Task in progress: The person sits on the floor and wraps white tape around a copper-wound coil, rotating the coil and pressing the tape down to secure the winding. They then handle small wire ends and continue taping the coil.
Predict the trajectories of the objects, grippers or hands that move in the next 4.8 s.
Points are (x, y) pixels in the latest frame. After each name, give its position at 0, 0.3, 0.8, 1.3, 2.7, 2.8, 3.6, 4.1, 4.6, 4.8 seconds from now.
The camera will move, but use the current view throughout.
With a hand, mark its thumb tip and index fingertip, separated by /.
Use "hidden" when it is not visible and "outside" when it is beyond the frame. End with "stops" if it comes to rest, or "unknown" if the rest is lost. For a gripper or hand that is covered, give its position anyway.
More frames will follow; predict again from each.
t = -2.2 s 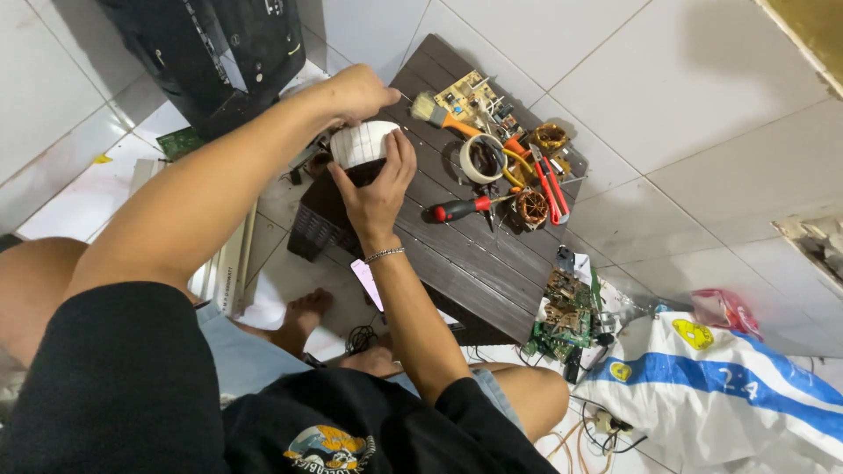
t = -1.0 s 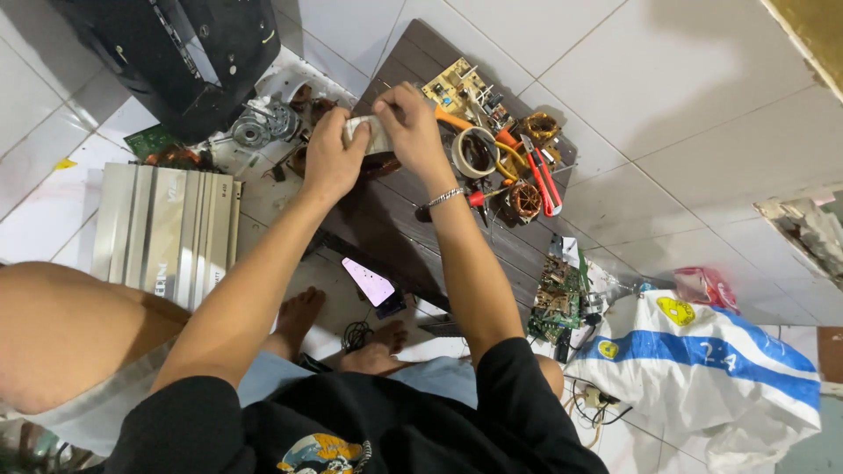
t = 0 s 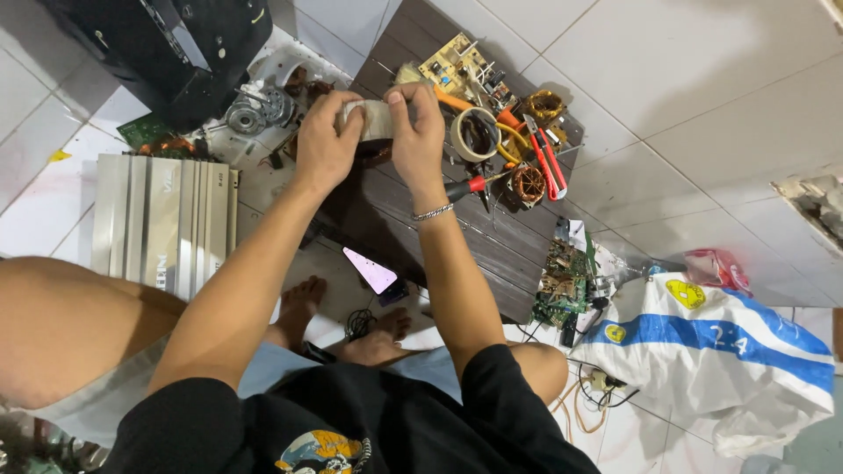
copper-wound toroidal coil with white tape: (371, 129) (372, 134) (367, 126) (372, 129) (364, 132) (367, 131) (362, 132) (358, 132) (352, 129) (369, 135)
bent bundle of copper wire: (166, 146) (166, 146) (166, 146) (166, 146) hidden hidden (128, 82) (226, 185) (207, 172) (216, 176)
left hand: (358, 113)/(355, 101) (353, 118)/(365, 98) (354, 111)/(372, 99) (351, 111)/(375, 105) (186, 80)/(193, 85) (187, 65)/(197, 68) outside/(168, 19) outside/(187, 18) (214, 44)/(230, 49) (213, 49)/(228, 54)
right hand: (392, 96)/(388, 99) (386, 74)/(383, 80) (388, 108)/(379, 118) (381, 137)/(375, 141) (376, 149)/(383, 140) (376, 146)/(382, 137) (366, 148)/(386, 133) (358, 156)/(390, 119) (371, 154)/(377, 109) (388, 146)/(396, 104)

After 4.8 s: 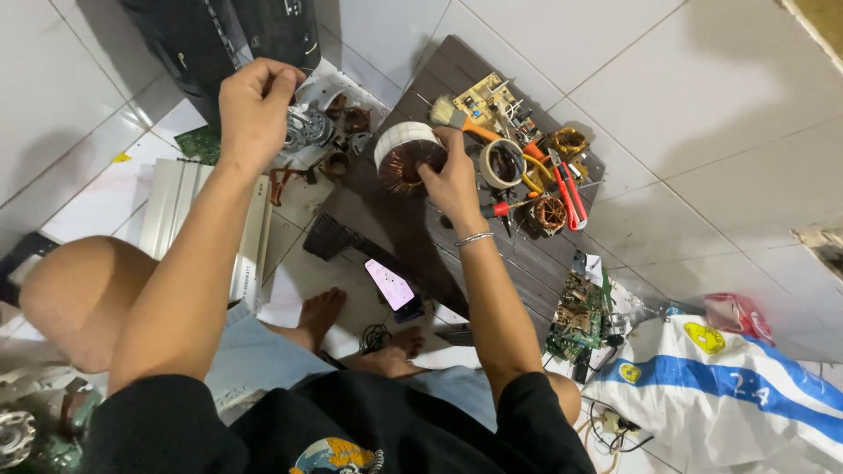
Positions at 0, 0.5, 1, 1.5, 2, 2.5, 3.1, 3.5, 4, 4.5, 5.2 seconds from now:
copper-wound toroidal coil with white tape: (410, 158) (416, 180) stops
bent bundle of copper wire: (285, 180) (268, 201) (317, 168) (355, 144) (396, 117) (410, 137) (327, 51) (304, 45) (404, 113) (377, 88) (331, 138)
thin copper wire strand: hidden hidden hidden hidden hidden (469, 140) (568, 143) (501, 135) (427, 126) (386, 169) (577, 230)
left hand: (290, 75)/(301, 80) (303, 75)/(317, 80) (360, 102)/(354, 97) (319, 107)/(334, 98) (393, 137)/(405, 85) (400, 143)/(433, 129) (303, 52)/(303, 13) (294, 34)/(275, 1) (395, 92)/(398, 85) (409, 71)/(393, 76) (304, 119)/(277, 105)
right hand: (426, 169)/(438, 132) (430, 174)/(436, 159) (459, 86)/(464, 110) (808, 161)/(777, 184) (567, 166)/(573, 121) (515, 159)/(492, 154) (586, 163)/(566, 157) (500, 200)/(489, 176) (428, 143)/(412, 141) (398, 188)/(388, 188) (583, 236)/(575, 232)

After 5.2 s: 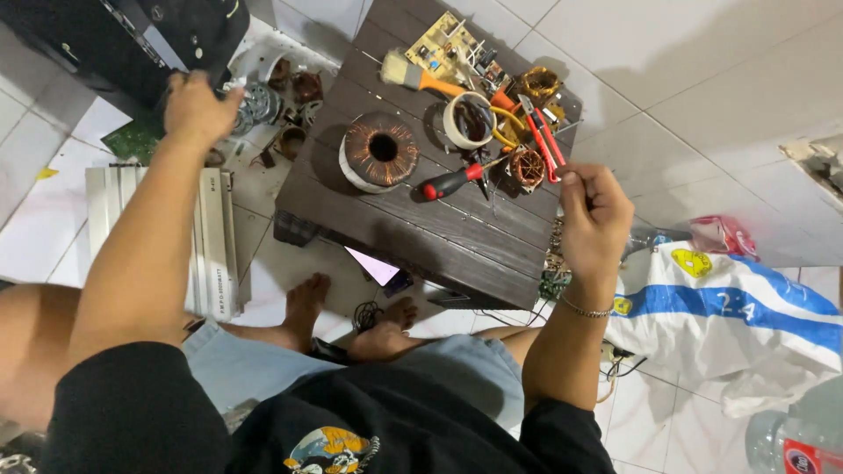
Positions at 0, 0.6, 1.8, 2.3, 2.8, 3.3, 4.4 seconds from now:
copper-wound toroidal coil with white tape: (379, 151) (385, 148) (399, 144) (397, 141) (399, 141) (397, 141) (390, 155)
bent bundle of copper wire: (274, 103) (255, 148) stops
thin copper wire strand: (558, 171) (420, 122) (390, 103) (405, 103) (419, 103) (414, 100) (429, 159)
left hand: (242, 92)/(209, 81) (380, 138)/(343, 132) (372, 160)/(380, 123) (369, 163)/(375, 122) (367, 162)/(375, 126) (368, 162)/(376, 126) (358, 170)/(375, 153)
right hand: (565, 176)/(557, 174) (421, 119)/(414, 123) (393, 107)/(391, 103) (418, 109)/(416, 84) (423, 102)/(417, 121) (425, 98)/(416, 103) (437, 154)/(428, 158)

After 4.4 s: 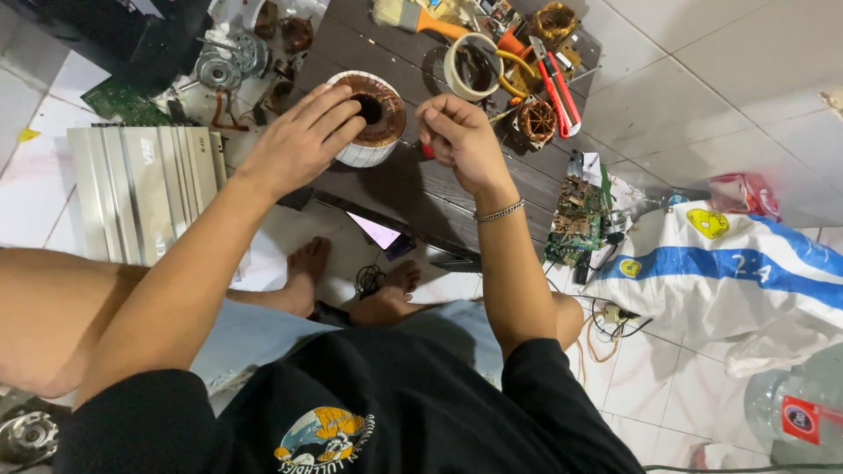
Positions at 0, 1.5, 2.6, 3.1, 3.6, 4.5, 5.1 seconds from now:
copper-wound toroidal coil with white tape: (365, 118) (341, 44) (339, 45) (348, 55) (352, 100) (353, 104) (353, 108)
thin copper wire strand: (421, 115) hidden (412, 2) outside outside (387, 119) (373, 88)
left hand: (342, 131)/(360, 111) outside/(318, 35) (331, 4)/(318, 12) (357, 47)/(332, 32) (366, 130)/(348, 115) (314, 43)/(323, 65) (345, 49)/(354, 62)
right hand: (430, 109)/(421, 113) (401, 100)/(398, 71) (415, 4)/(411, 20) outside outside (394, 125)/(395, 118) (381, 110)/(381, 84)

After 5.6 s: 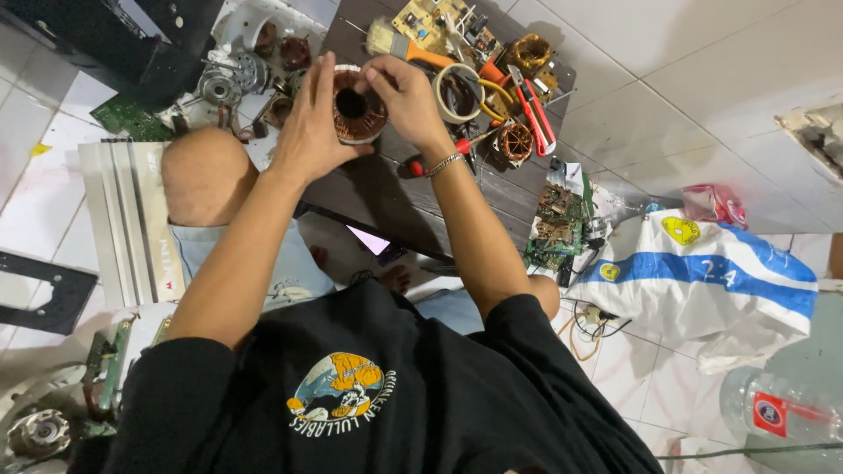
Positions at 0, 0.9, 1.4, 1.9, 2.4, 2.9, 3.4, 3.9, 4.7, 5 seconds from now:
copper-wound toroidal coil with white tape: (352, 104) (368, 136) (362, 128) (365, 127) (340, 105) (356, 118) (365, 88) stops
thin copper wire strand: (365, 72) (406, 60) (405, 161) (406, 134) (535, 209) (545, 224) (540, 253) (573, 220) (786, 21) outside
left hand: (365, 149)/(332, 59) (359, 144)/(362, 109) (373, 149)/(335, 85) (374, 148)/(338, 83) (347, 119)/(307, 65) (362, 156)/(353, 128) (452, 196)/(450, 186) (559, 219)/(549, 223) (786, 22)/(751, 44) outside
right hand: (369, 70)/(360, 73) (396, 71)/(394, 67) (429, 139)/(430, 154) (417, 131)/(412, 134) (549, 214)/(536, 215) (563, 236)/(549, 226) (558, 258)/(542, 255) (595, 226)/(586, 223) (793, 23)/(777, 30) outside

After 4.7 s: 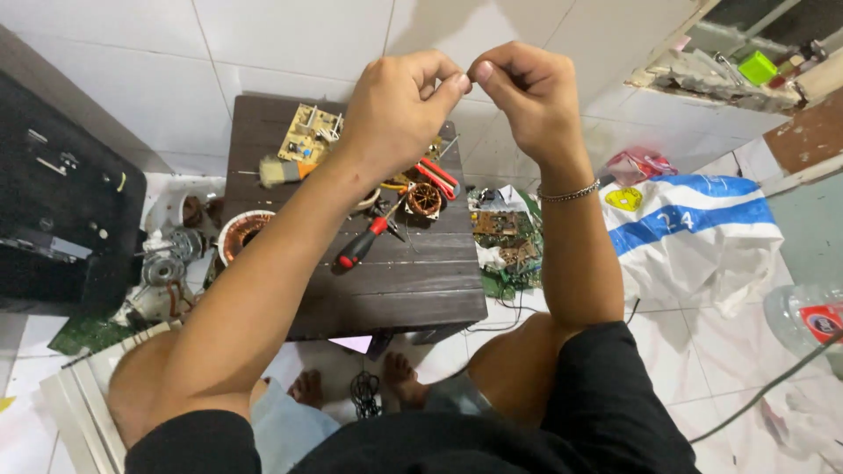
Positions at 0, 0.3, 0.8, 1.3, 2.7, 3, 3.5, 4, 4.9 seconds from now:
thin copper wire strand: (470, 79) (450, 5) outside outside (459, 4) (451, 24) (443, 13) (443, 21) (428, 20)
left hand: (462, 85)/(458, 103) (412, 6)/(424, 23) outside outside (450, 8)/(446, 16) (441, 22)/(437, 27) (428, 21)/(429, 26) (431, 28)/(428, 33) (420, 22)/(415, 22)
right hand: (481, 74)/(475, 82) outside/(472, 3) outside outside (464, 5)/(463, 0) (466, 26)/(457, 31) (448, 27)/(450, 12) (464, 11)/(461, 20) (433, 28)/(437, 16)

